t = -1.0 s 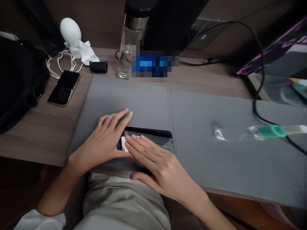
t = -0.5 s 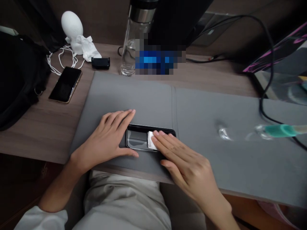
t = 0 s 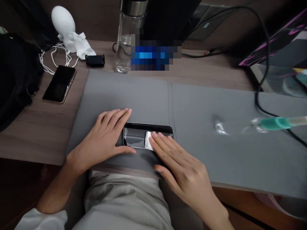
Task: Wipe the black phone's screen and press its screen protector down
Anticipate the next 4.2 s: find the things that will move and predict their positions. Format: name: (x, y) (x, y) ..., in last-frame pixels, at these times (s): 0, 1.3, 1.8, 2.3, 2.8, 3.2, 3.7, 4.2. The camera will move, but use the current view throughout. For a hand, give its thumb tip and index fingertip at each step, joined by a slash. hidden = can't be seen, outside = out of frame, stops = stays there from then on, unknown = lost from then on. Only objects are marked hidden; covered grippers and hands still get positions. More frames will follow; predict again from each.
small folded white wipe: (150, 141) (159, 136) (156, 128) (150, 137) (146, 140) (141, 130) (132, 129) (126, 134)
left hand: (138, 155)/(131, 111) (136, 150)/(136, 120) (136, 150)/(137, 120) (137, 151)/(137, 121) (138, 152)/(133, 118) (138, 151)/(130, 114) (137, 149)/(131, 114) (135, 146)/(131, 112)
right hand: (153, 161)/(150, 137) (156, 152)/(159, 132) (152, 146)/(158, 124) (149, 157)/(151, 133) (148, 158)/(148, 135) (145, 150)/(143, 127) (136, 147)/(131, 124) (134, 149)/(125, 131)

